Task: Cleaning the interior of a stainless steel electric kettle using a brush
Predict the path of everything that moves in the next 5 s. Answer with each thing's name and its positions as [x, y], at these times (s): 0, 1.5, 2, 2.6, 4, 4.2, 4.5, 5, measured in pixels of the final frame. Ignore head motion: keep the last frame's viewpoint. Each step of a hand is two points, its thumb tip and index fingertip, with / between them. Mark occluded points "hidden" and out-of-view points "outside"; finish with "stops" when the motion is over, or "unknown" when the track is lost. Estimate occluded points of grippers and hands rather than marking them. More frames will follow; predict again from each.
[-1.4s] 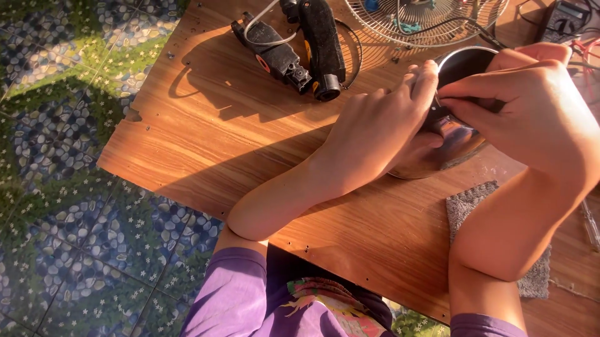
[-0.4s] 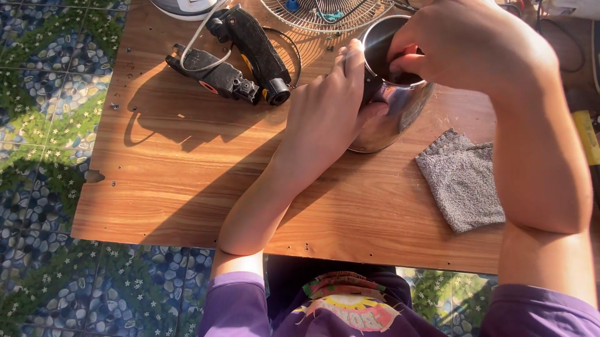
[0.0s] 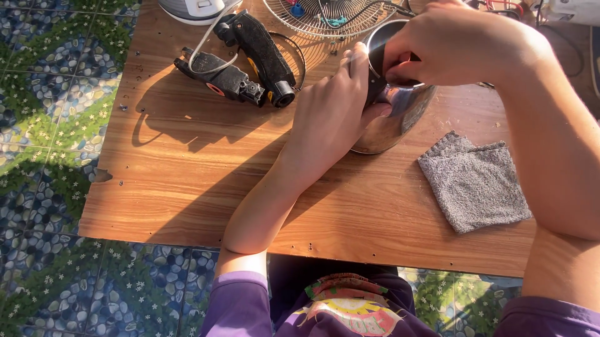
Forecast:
stainless steel electric kettle: [394, 92] [388, 95] [389, 91] [389, 92] [391, 90] [393, 90] [391, 89] [407, 64]
slim black hand tool: [401, 61] [381, 72] [388, 67] [385, 64] [391, 61] [395, 56] [396, 57] [412, 41]
left hand: [391, 112]/[357, 46] [380, 111]/[354, 49] [390, 111]/[353, 52] [366, 99]/[354, 47] [381, 111]/[355, 49] [364, 101]/[356, 48] [406, 106]/[363, 17] [428, 82]/outside
right hand: [398, 70]/[399, 81] [384, 75]/[389, 82] [417, 50]/[424, 57] [382, 69]/[379, 76] [401, 60]/[397, 55] [398, 56]/[398, 49] [400, 56]/[401, 52] [409, 42]/[411, 32]

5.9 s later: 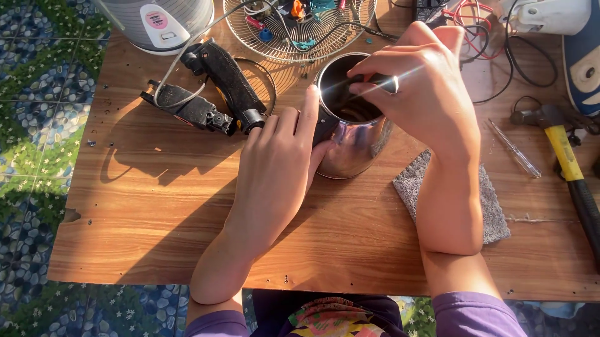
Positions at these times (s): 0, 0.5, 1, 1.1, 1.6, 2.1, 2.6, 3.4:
stainless steel electric kettle: [352, 117] [342, 128] [337, 129] [335, 134] [332, 137] [333, 136] [340, 134] [339, 132]
slim black hand tool: [371, 82] [338, 86] [332, 84] [338, 100] [350, 105] [347, 107] [355, 102] [352, 105]
left hand: [323, 141]/[312, 87] [338, 142]/[301, 97] [317, 136]/[298, 100] [304, 129]/[300, 105] [302, 127]/[296, 114] [326, 140]/[296, 111] [321, 137]/[298, 105] [337, 148]/[297, 109]
right hand: [348, 82]/[352, 78] [344, 91]/[341, 83] [339, 90]/[341, 81] [333, 108]/[329, 102] [352, 117]/[345, 112] [354, 114]/[341, 114] [349, 112]/[350, 117] [349, 112]/[345, 116]

